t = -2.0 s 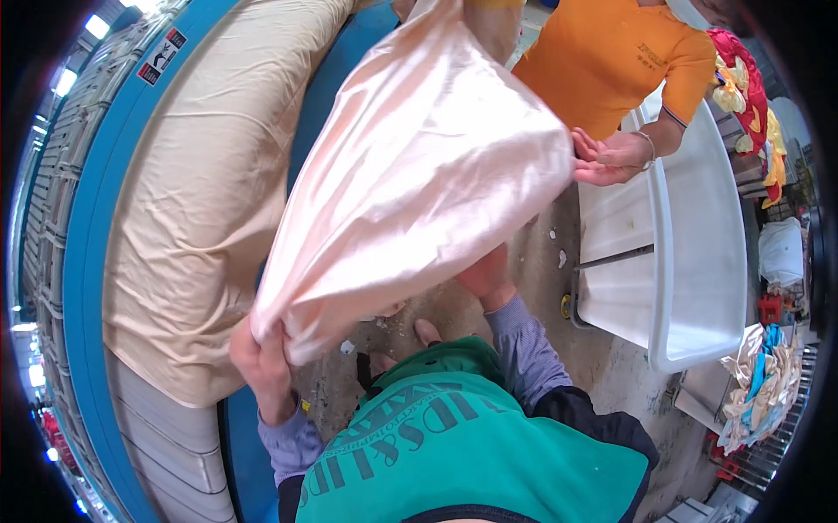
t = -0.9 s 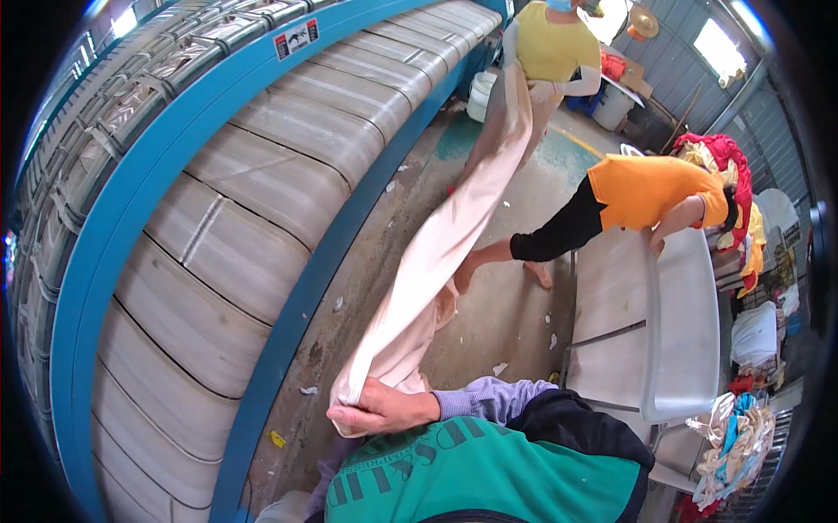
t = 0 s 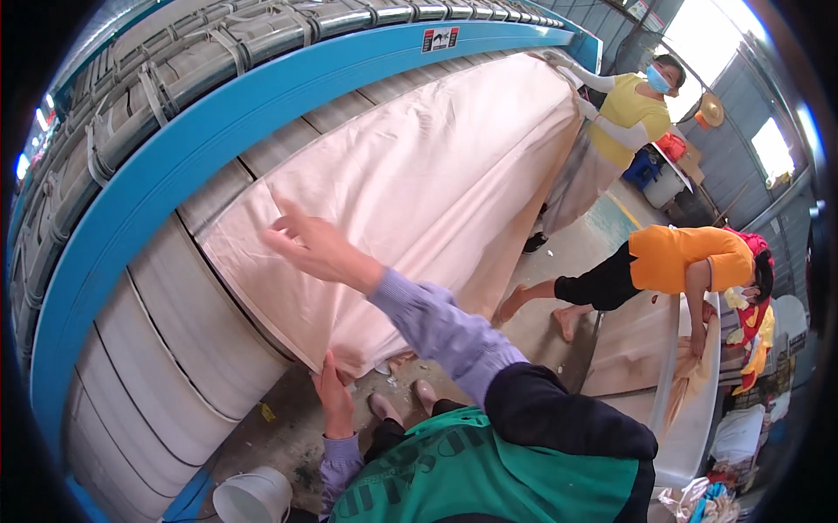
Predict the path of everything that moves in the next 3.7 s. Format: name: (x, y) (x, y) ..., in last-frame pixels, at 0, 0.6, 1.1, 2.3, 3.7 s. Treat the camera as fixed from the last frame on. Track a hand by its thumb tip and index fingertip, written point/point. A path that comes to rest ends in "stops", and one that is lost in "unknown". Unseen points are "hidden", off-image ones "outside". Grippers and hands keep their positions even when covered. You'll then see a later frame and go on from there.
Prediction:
pale pink satin cloth: (406, 209) (410, 193) (418, 195) (441, 181) hidden
champagne satin cloth: hidden (662, 247) (662, 247) (620, 264) (608, 241)
left hand: (326, 354)/(332, 349) (340, 350)/(344, 348) (292, 371)/(289, 366) (484, 351)/(484, 327) (444, 370)/(430, 359)
right hand: (273, 241)/(281, 206) (263, 227)/(271, 187) (443, 387)/(445, 383) (563, 299)/(563, 292) (505, 282)/(483, 279)

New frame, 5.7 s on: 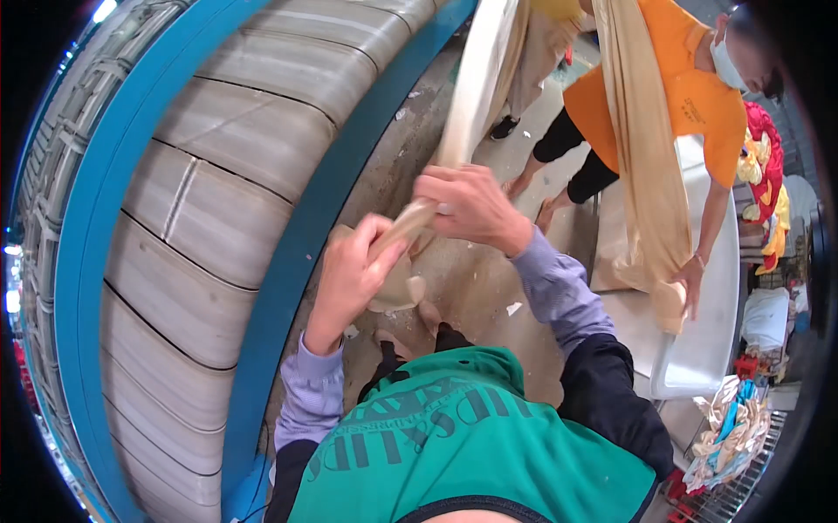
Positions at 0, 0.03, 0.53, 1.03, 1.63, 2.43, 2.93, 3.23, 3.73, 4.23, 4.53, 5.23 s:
champagne satin cloth: (452, 157) (457, 149) (307, 209) (276, 172) (248, 182) (298, 149) (298, 149) (298, 149) (298, 149) hidden hidden hidden
cream beige cloth: (644, 157) (644, 157) (644, 157) (644, 157) (644, 157) (567, 176) (495, 132) (552, 134) (476, 192) (275, 207) (278, 204) (259, 202)
left hand: (405, 255)/(395, 251) (392, 264)/(383, 262) (233, 376)/(230, 392) (255, 364)/(248, 356) (232, 383)/(237, 380) (487, 195)/(484, 207) (305, 175)/(300, 171) (395, 326)/(375, 280) (347, 403)/(336, 383) (253, 457)/(237, 438) (186, 453)/(179, 445) (242, 392)/(241, 383)
right hand: (444, 216)/(427, 187) (454, 208)/(438, 185) (321, 172)/(299, 145) (201, 291)/(179, 241) (380, 284)/(375, 261) (472, 268)/(480, 239) (483, 263)/(482, 247) (410, 316)/(388, 266) (347, 406)/(340, 386) (227, 407)/(225, 392) (178, 342)/(167, 336) (183, 248)/(173, 200)

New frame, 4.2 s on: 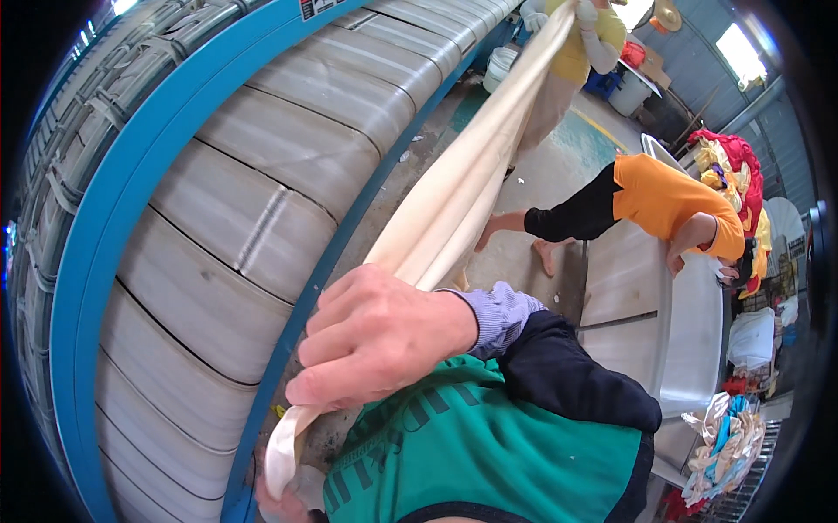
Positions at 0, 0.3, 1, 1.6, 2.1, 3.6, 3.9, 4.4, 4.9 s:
cream beige cloth: (452, 196) (366, 211) (294, 219) (289, 229) (299, 213) (299, 213) hidden hidden hidden
champagne satin cloth: hidden hidden (694, 224) (694, 224) (694, 224) (558, 237) (541, 200) (372, 218) (275, 188)
left hand: (274, 479)/(253, 459) (186, 473)/(177, 465) (259, 412)/(255, 403) (223, 388)/(223, 387) (284, 358)/(282, 347) (358, 338)/(356, 327) (337, 386)/(325, 378) (207, 448)/(198, 436) (258, 413)/(256, 407)
right hand: (315, 404)/(319, 385) (224, 342)/(213, 333) (210, 254)/(202, 203) (404, 304)/(403, 286) (580, 370)/(587, 379) (415, 403)/(402, 388) (375, 360)/(354, 332) (245, 359)/(239, 335) (204, 333)/(184, 285)

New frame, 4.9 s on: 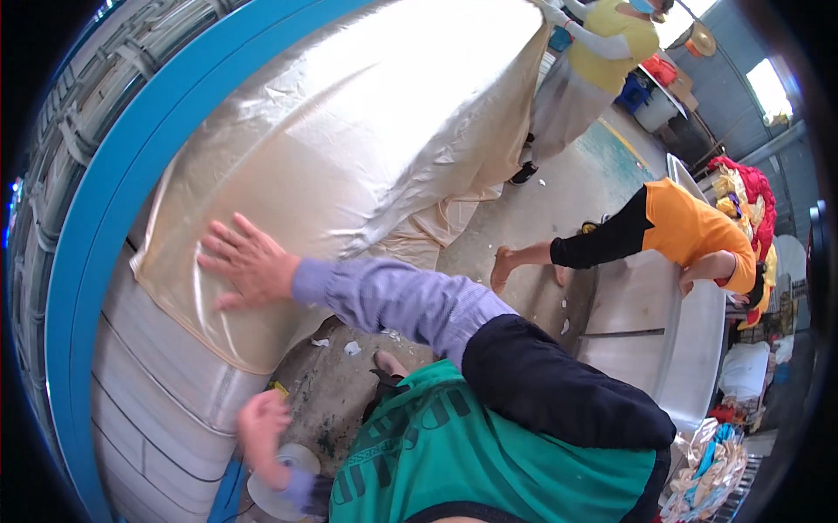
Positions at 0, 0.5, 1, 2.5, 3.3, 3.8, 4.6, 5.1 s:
champagne satin cloth: (340, 157) (245, 194) (267, 212) (361, 109) hidden hidden hidden hidden
peach satin cloth: hidden (701, 360) (701, 360) (631, 219) (546, 255) (589, 240) (551, 321) (524, 337)
left hand: (269, 394)/(266, 387) (281, 382)/(287, 377) outside (406, 358)/(402, 344) (408, 297)/(407, 288) (368, 341)/(356, 327) (519, 457)/(523, 429) (441, 465)/(448, 434)
right hand: (220, 306)/(202, 253) (259, 272)/(243, 220) (241, 250)/(233, 219) (666, 313)/(684, 309) (562, 293)/(547, 286) (567, 301)/(551, 309) (592, 362)/(572, 342) (499, 428)/(485, 418)

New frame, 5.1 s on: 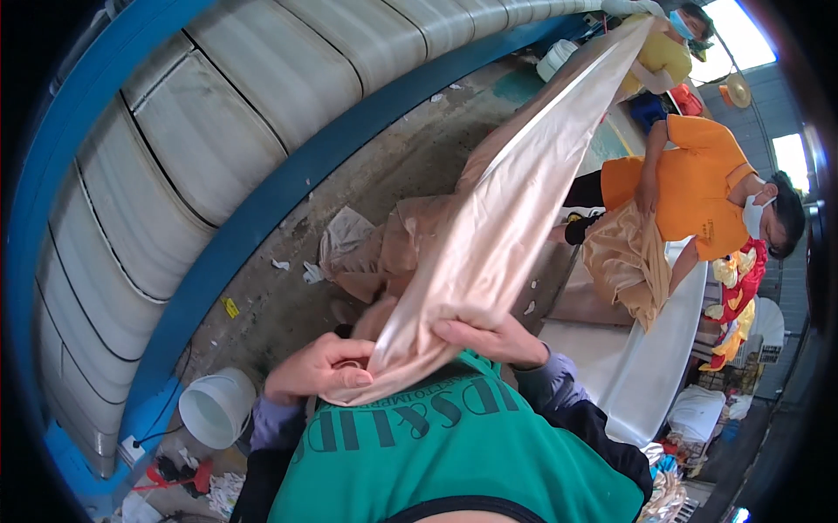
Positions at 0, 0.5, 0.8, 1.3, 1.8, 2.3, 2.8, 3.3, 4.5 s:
peach satin cloth: (484, 235) (406, 179) (169, 158) (199, 135) (153, 167) (306, 113) (408, 85) stops
tan scallop-edged tablecloth: (628, 261) (628, 261) (628, 261) (628, 261) (628, 261) (628, 261) (628, 261) (628, 261) (585, 229)
left hand: (359, 376)/(378, 347) (253, 415)/(231, 408) (130, 406)/(131, 400) (151, 365)/(149, 361) (169, 343)/(171, 345) (132, 305)/(125, 289) (253, 282)/(248, 269) (281, 254)/(276, 241) (353, 286)/(332, 243)
right hand: (437, 337)/(422, 326) (256, 403)/(258, 377) (194, 228)/(184, 209) (139, 219)/(131, 169) (200, 199)/(190, 150) (232, 200)/(225, 171) (527, 297)/(525, 300) (604, 342)/(608, 369) (550, 293)/(572, 298)

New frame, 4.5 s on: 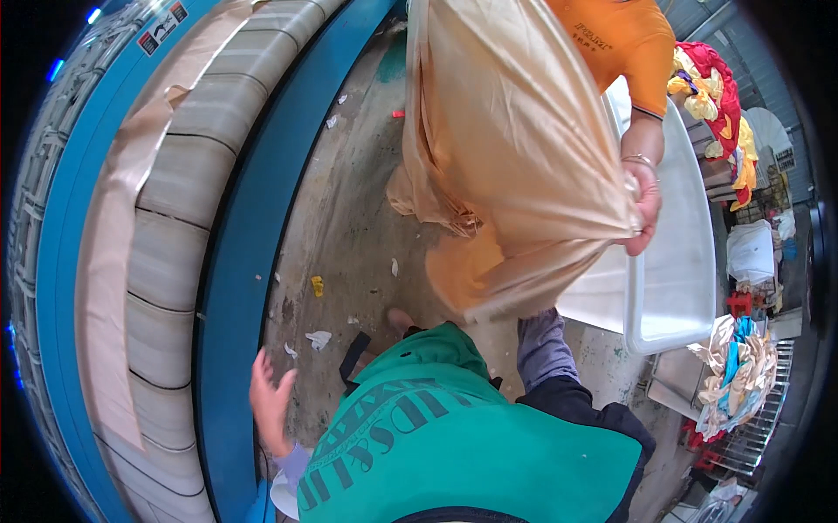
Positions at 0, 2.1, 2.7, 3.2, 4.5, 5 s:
tan scallop-edged tablecloth: (511, 170) (179, 409) (150, 407) (189, 287) (231, 359) (224, 354)
left hand: (297, 373)/(266, 348) outside outside (147, 516)/(149, 513) (278, 470)/(273, 467) (273, 506)/(272, 500)
right hand: (512, 254)/(542, 242) (58, 377)/(62, 380) (76, 366)/(87, 375) (103, 403)/(99, 384) (281, 398)/(278, 394) (290, 396)/(289, 391)

